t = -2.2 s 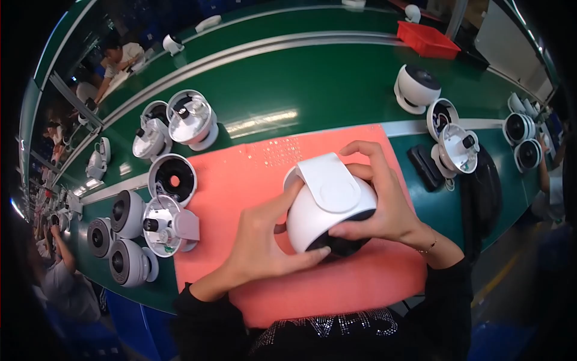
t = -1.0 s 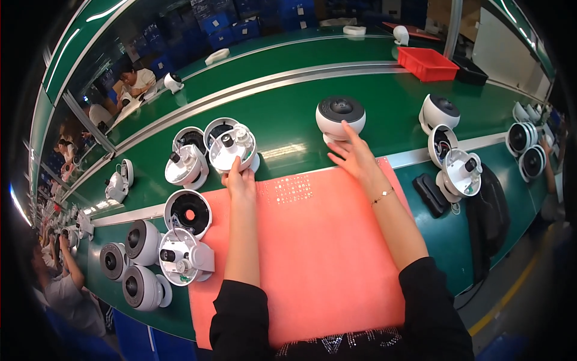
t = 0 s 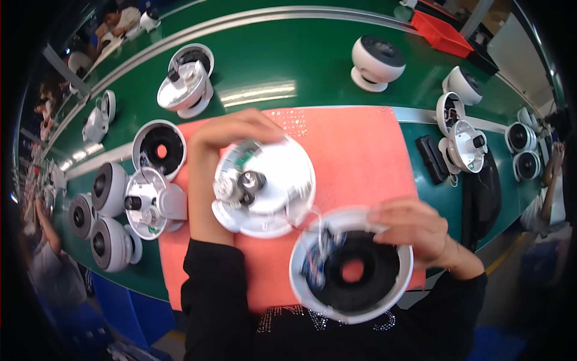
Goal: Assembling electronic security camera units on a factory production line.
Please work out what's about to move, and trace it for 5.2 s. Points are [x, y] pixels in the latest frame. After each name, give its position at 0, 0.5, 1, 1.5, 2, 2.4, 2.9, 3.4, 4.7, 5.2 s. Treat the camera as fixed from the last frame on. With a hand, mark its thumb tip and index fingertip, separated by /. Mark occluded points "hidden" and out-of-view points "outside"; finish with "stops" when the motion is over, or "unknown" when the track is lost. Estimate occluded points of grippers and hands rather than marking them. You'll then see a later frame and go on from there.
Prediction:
white dome security camera: [293, 212] [323, 260] [313, 260] [312, 258] [304, 263] [302, 259] [291, 241] [293, 228] [283, 38] [243, 58]
left hand: [269, 150]/[274, 143] [344, 192]/[339, 189] [318, 310]/[270, 277] [308, 295]/[263, 292] [304, 295]/[261, 294] [301, 291]/[259, 292] [300, 289]/[259, 218] [296, 273]/[261, 200] [245, 49]/[249, 52] [222, 53]/[239, 57]
right hand: [380, 243]/[377, 232] [372, 271]/[364, 217] [359, 269]/[339, 227] [329, 230]/[354, 217] [331, 276]/[325, 248] [334, 290]/[295, 252] [323, 279]/[301, 201] [316, 267]/[312, 185] [303, 48]/[290, 46] [328, 65]/[313, 83]

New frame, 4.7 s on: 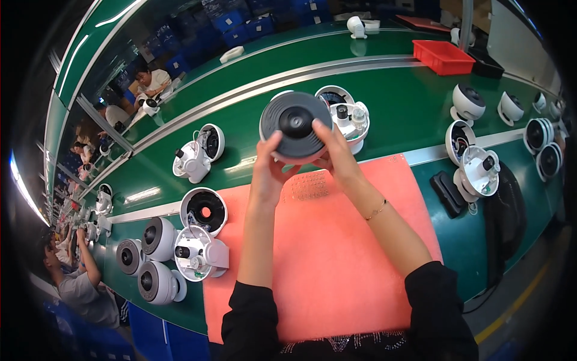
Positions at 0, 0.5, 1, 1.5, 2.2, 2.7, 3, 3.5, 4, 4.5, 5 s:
white dome security camera: [295, 126] [276, 136] [441, 116] stops
white dome security camera: [344, 117] [344, 117] [358, 92] [335, 232] [347, 248] [369, 273] [368, 289] [363, 287] [363, 288] [357, 289] [368, 279]
left hand: [273, 131]/[278, 128] [257, 130]/[272, 129] [271, 141]/[278, 146] [262, 235]/[298, 232] [289, 243]/[309, 225] [335, 290]/[334, 249] [333, 319]/[327, 291] [341, 313]/[306, 297] [339, 312]/[303, 298] [337, 309]/[300, 296] [356, 305]/[354, 256]
right hand: [317, 124]/[310, 119] [346, 127]/[338, 143] [388, 103]/[387, 97] [388, 198]/[376, 200] [349, 317]/[315, 300] [405, 287]/[408, 255] [393, 318]/[402, 286] [389, 279]/[392, 265] [382, 271]/[393, 261] [373, 317]/[352, 294] [379, 285]/[383, 239]

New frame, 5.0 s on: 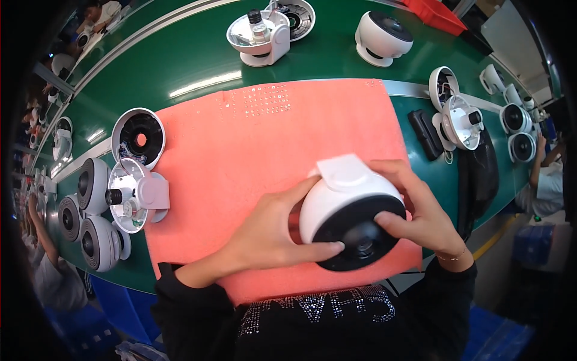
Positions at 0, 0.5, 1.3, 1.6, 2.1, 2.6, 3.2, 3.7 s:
white dome security camera: [352, 215] [333, 147] [239, 16] [283, 4] stops
white dome security camera: [266, 33] [266, 33] [266, 33] [266, 33] [349, 33] [358, 127] [321, 233] [312, 234]
left hand: [339, 250]/[333, 183] [305, 195]/[283, 102] [197, 36]/[220, 43] [251, 18]/[256, 35] [280, 23]/[286, 30] [285, 67]/[295, 75] [268, 201]/[272, 182] [285, 275]/[252, 225]
right hand: [367, 224]/[370, 165] [346, 193]/[368, 68] [299, 31]/[318, 14] [397, 7]/outside [393, 96]/[397, 61] [403, 193]/[426, 183] [360, 257]/[366, 216] [347, 253]/[358, 230]

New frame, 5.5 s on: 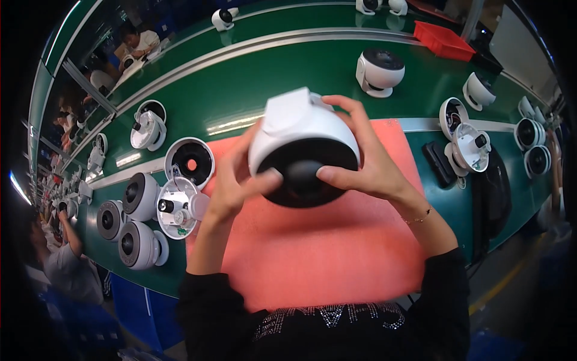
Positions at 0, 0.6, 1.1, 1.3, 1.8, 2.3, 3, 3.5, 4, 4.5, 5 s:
white dome security camera: [304, 151] [320, 77] [327, 74] [346, 82] stops
white dome security camera: [465, 141] [465, 141] [465, 141] [465, 142] [461, 135] [379, 168] [338, 209] [342, 215] [365, 210] [373, 188] [362, 249]
left hand: [281, 176]/[276, 122] [288, 77]/[298, 81] [304, 73]/[299, 88] [317, 91]/[310, 102] [340, 129]/[361, 138] [281, 172]/[334, 182] [272, 256]/[299, 226] [267, 241]/[294, 215] [337, 266]/[339, 232] [340, 207]/[326, 160] [314, 260]/[311, 216]
right hand: [316, 184]/[329, 107] [322, 83]/[335, 75] [439, 126]/[437, 128] [463, 157]/[458, 162] [471, 158]/[477, 154] [430, 170]/[420, 139] [383, 216]/[397, 173] [333, 291]/[308, 263] [388, 268]/[403, 220] [413, 183]/[393, 174] [398, 271]/[398, 221]

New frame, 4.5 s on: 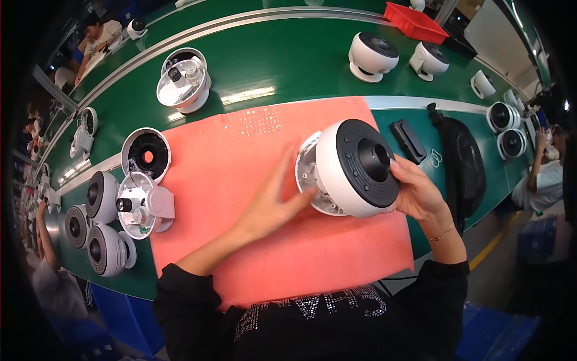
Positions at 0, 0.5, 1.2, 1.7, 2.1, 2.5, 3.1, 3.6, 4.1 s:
white dome security camera: [350, 169] [340, 231] [339, 234] [334, 232] [333, 230] [331, 230] [330, 227] [328, 231] [289, 155]
left hand: [314, 190]/[296, 139] [289, 250]/[283, 201] [307, 293]/[294, 238] [313, 285]/[292, 239] [310, 266]/[272, 250] [308, 260]/[266, 247] [309, 258]/[266, 248] [313, 250]/[303, 222] [276, 194]/[256, 128]
right hand: [393, 163]/[370, 153] [383, 258]/[379, 203] [380, 258]/[366, 213] [370, 252]/[360, 211] [356, 214]/[370, 209] [351, 216]/[368, 207] [349, 267]/[333, 237] [343, 226]/[336, 195] [294, 172]/[304, 110]

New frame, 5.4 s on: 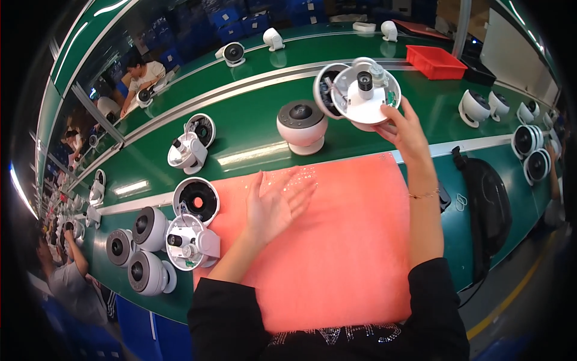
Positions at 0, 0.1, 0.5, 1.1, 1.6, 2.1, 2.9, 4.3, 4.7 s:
white dome security camera: [361, 92] [337, 108] [326, 226] [327, 249] [331, 251] [363, 248] stops
left hand: [260, 170]/[295, 168] [259, 188]/[304, 189] [261, 239]/[292, 234] [271, 272]/[291, 250] [263, 273]/[303, 252] [357, 309]/[364, 272] [359, 307]/[359, 274] [347, 302]/[342, 275] [353, 301]/[343, 262]
right hand: [382, 108]/[384, 97] [371, 118]/[366, 102] [369, 205]/[358, 179] [286, 323]/[262, 306] [316, 325]/[294, 318] [387, 329]/[394, 279] [389, 322]/[392, 285] [385, 306]/[396, 266] [388, 296]/[402, 259]

